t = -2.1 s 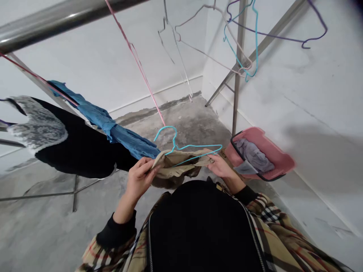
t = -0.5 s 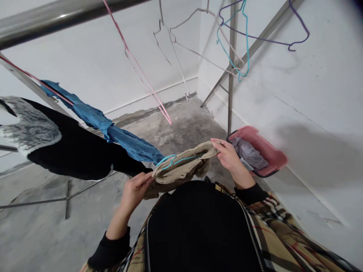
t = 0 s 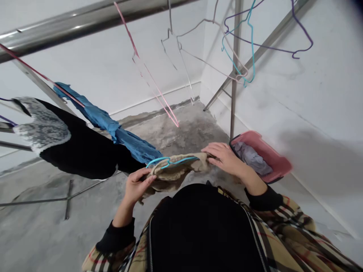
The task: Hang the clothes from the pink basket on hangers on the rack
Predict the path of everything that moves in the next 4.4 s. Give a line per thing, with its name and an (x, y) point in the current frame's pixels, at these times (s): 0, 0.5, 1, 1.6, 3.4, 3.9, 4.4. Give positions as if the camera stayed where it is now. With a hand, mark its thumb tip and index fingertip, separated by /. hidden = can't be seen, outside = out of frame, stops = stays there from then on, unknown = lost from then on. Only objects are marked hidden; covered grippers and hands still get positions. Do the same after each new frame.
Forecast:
khaki top: (175, 171) (199, 177) (187, 159) (144, 122) (144, 132) stops
turquoise wire hanger: (170, 162) (180, 167) (170, 131) (64, 44) hidden hidden hidden
pale lavender shirt: (254, 159) (254, 159) (254, 159) (254, 159) (254, 159) (255, 152) (256, 143)
left hand: (156, 175)/(155, 172) (167, 169)/(169, 169) (146, 152)/(118, 145) (143, 170)/(126, 160) unknown

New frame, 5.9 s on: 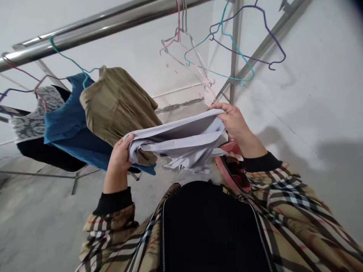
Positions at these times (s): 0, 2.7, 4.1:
pale lavender shirt: (181, 140) (167, 133) (169, 151)
right hand: (213, 114)/(209, 109) (175, 145)/(174, 146) (203, 144)/(204, 137)

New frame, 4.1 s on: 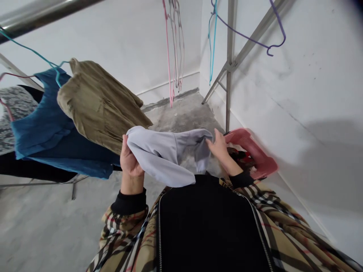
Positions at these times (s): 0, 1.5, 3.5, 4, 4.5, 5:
pale lavender shirt: (167, 151) (187, 155) (193, 144) (191, 139) (185, 142) (173, 148)
left hand: (122, 133)/(137, 130) (170, 141)/(171, 144) (182, 153)/(184, 159) (187, 149)/(190, 153) (152, 132)/(156, 130) (148, 135)/(150, 133)
right hand: (203, 140)/(204, 133) (192, 137)/(187, 143) (193, 123)/(189, 125) (203, 118)/(199, 120) (211, 116)/(208, 117) (202, 153)/(207, 157)

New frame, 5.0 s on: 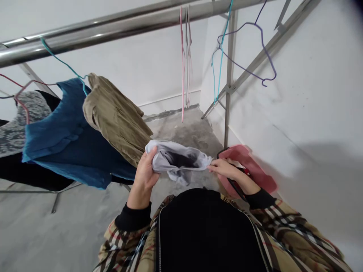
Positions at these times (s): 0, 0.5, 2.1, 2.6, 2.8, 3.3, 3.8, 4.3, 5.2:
pale lavender shirt: (179, 160) (164, 176) (162, 178) (165, 174) (163, 171) (165, 170) (165, 167) (171, 168) (179, 165)
light pink wire hanger: (183, 72) (184, 71) (171, 69) (208, 147) (218, 142) (214, 172) (207, 178) (200, 172) (206, 153)
left hand: (158, 146)/(159, 145) (153, 155)/(152, 155) (150, 160)/(151, 160) (150, 155)/(150, 155) (150, 155)/(149, 153) (155, 158)/(153, 154) (155, 155)/(152, 151) (184, 174)/(182, 168) (161, 159)/(170, 155)
right hand: (206, 167)/(211, 172) (183, 114)/(188, 110) (191, 113)/(186, 109) (207, 152)/(205, 150) (212, 164)/(212, 165) (218, 177)/(220, 182) (219, 178)/(215, 185) (198, 169)/(196, 176) (210, 152)/(208, 149)

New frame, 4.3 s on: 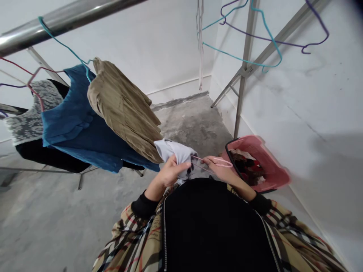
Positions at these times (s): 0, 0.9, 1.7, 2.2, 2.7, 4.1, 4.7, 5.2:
pale lavender shirt: (177, 156) (186, 154) (185, 161) (182, 158) (188, 160) (192, 158) (182, 144) (195, 142)
light pink wire hanger: (207, 162) (210, 143) (195, 144) (174, 142) (185, 147) (180, 144) (182, 123) (180, 104)
left hand: (191, 163)/(189, 157) (168, 148)/(176, 144) (154, 155)/(158, 150) (141, 155)/(138, 153) (148, 160)/(147, 156) (158, 150)/(158, 149) (168, 141)/(161, 132) (169, 143)/(168, 136)
right hand: (205, 159)/(203, 166) (219, 142)/(216, 138) (217, 148)/(213, 149) (229, 144)/(225, 143) (232, 138)/(231, 135) (216, 143)/(219, 146) (214, 137)/(217, 144) (210, 130)/(204, 131)

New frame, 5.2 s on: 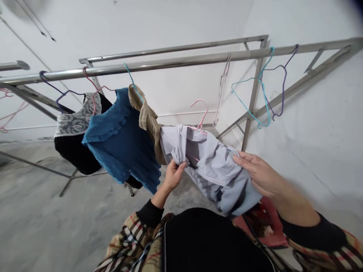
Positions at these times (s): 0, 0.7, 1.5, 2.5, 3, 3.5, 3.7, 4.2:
pale lavender shirt: (211, 166) (236, 169) (183, 131) hidden hidden (198, 127) (199, 127) (197, 131)
light pink wire hanger: (200, 131) (228, 127) (181, 83) (182, 87) stops
left hand: (185, 162)/(183, 156) (193, 160)/(188, 144) (176, 146)/(165, 139) unknown
right hand: (231, 157)/(223, 158) (277, 168)/(262, 155) (183, 101)/(183, 100) (175, 142)/(164, 128) (176, 146)/(178, 132) (186, 140)/(190, 130) (186, 141)/(187, 137) (176, 140)/(180, 144)

